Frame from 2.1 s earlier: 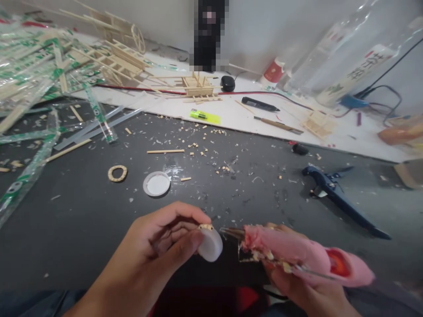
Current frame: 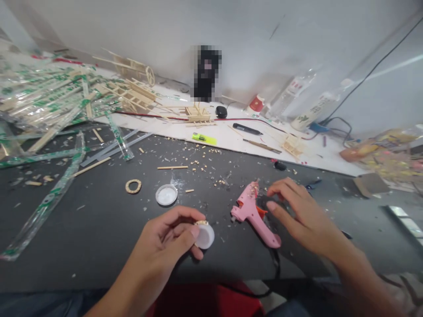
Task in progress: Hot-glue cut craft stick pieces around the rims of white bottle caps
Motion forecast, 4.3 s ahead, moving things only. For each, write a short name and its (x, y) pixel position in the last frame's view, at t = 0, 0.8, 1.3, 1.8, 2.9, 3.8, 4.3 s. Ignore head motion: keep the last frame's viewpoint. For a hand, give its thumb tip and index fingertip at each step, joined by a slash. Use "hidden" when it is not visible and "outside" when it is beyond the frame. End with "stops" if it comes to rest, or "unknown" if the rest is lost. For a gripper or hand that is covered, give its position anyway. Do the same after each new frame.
white bottle cap with wood pieces on its rim: (204, 235) (205, 240) (216, 243) (215, 251) (215, 254) (210, 249) (212, 246)
small cut craft stick piece: hidden (222, 184) (223, 246) (219, 247) (217, 248) (213, 238) (213, 240)
left hand: (201, 221)/(204, 223) (207, 230)/(204, 229) (212, 240)/(211, 242) (205, 248)/(215, 250) (209, 251)/(219, 256) (210, 241)/(210, 237) (203, 244)/(211, 245)
right hand: (268, 201)/(265, 199) (226, 186)/(227, 191) (226, 244)/(225, 255) (225, 246)/(220, 253) (220, 249)/(217, 258) (215, 242)/(214, 248) (215, 246)/(215, 242)

